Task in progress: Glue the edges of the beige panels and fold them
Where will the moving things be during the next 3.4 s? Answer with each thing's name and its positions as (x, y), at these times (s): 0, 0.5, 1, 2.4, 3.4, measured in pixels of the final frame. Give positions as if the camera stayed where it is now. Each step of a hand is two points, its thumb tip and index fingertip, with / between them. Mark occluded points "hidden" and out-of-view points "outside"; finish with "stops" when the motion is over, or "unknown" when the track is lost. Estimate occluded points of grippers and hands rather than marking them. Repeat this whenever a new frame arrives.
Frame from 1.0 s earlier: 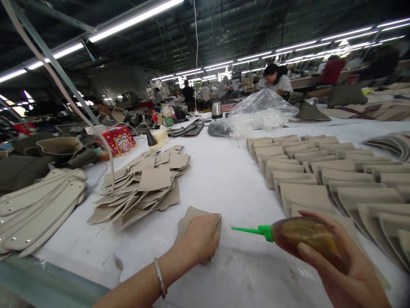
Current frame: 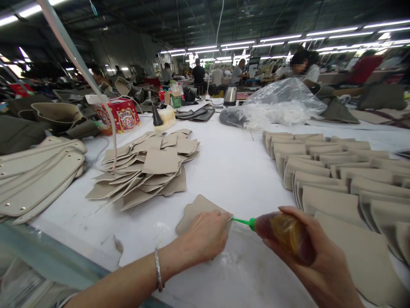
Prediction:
glue bottle with green nozzle: (282, 234) (282, 230) (281, 237) (280, 255) (285, 233)
right hand: (268, 235)/(280, 212) (271, 234)/(281, 212) (273, 237)/(280, 214) (273, 258)/(277, 232) (278, 234)/(287, 214)

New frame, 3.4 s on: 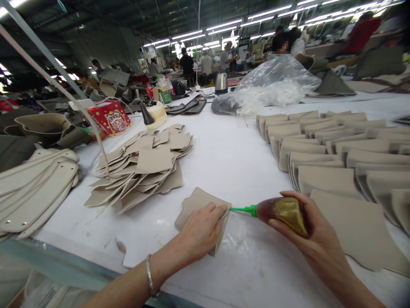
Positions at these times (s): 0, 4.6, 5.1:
glue bottle with green nozzle: (281, 215) hidden (393, 252)
beige panel: hidden (227, 214) (216, 208)
left hand: (220, 218)/(229, 210) (208, 222)/(216, 226) (236, 223)/(232, 211)

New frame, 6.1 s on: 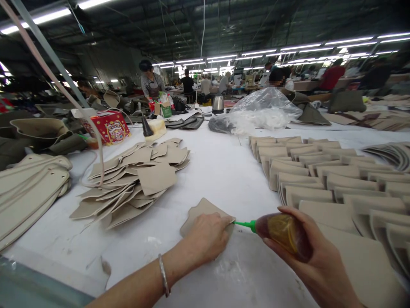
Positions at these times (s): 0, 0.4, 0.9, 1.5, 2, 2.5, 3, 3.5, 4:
glue bottle with green nozzle: (282, 234) (281, 232) (284, 231) (283, 241) (281, 251) (280, 255) (283, 258) (280, 264) (286, 241)
left hand: (221, 230)/(234, 223) (223, 232)/(234, 228) (224, 234)/(231, 231) (222, 233)/(233, 226) (222, 234)/(232, 222) stops
right hand: (270, 235)/(280, 213) (268, 234)/(278, 212) (273, 231)/(283, 213) (274, 240)/(281, 220) (273, 249)/(278, 229) (272, 257)/(276, 235) (276, 256)/(280, 236) (274, 262)/(277, 239) (276, 241)/(286, 221)

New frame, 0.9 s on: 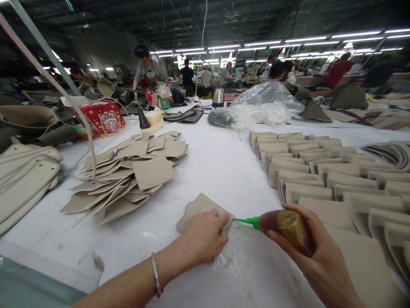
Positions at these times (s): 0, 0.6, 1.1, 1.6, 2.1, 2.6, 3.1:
glue bottle with green nozzle: (284, 229) (283, 238) (280, 249) (280, 254) (282, 256) (279, 262) (285, 239)
left hand: (221, 230)/(229, 227) (220, 230)/(231, 222) (219, 230)/(230, 218) stops
right hand: (273, 228)/(283, 210) (274, 238)/(281, 218) (273, 247)/(278, 226) (271, 255)/(276, 233) (275, 254)/(280, 233) (273, 261)/(276, 236) (275, 239)/(286, 218)

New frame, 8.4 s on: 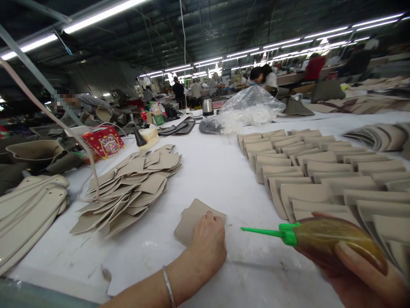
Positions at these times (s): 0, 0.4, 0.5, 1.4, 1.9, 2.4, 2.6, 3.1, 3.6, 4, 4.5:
glue bottle with green nozzle: (333, 244) (297, 234) (282, 229) (259, 222) (263, 225) (263, 225) (261, 236) (262, 235) (263, 247) (264, 244) (266, 233)
left hand: (214, 240)/(217, 230) (209, 227)/(222, 221) (209, 226)/(223, 221) (211, 229)/(220, 230) (212, 229)/(219, 229) (212, 228)/(221, 226) (212, 229)/(221, 226) (213, 230)/(222, 220) stops
right hand: (331, 237)/(320, 218) (287, 229)/(295, 211) (274, 231)/(283, 209) (249, 224)/(255, 204) (253, 224)/(260, 206) (254, 229)/(262, 211) (255, 236)/(258, 215) (254, 241)/(259, 219) (255, 251)/(257, 226) (256, 249)/(258, 224) (259, 239)/(264, 217)

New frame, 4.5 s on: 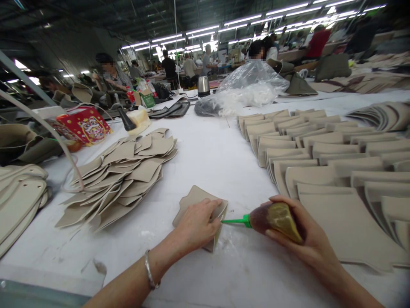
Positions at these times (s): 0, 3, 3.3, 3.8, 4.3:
beige panel: (147, 170) (148, 169) (148, 172) (197, 213) (196, 211)
left hand: (216, 219)/(225, 204) (173, 182)/(169, 172) (155, 185)/(160, 183) (212, 237)/(216, 220) (211, 231)/(215, 220)

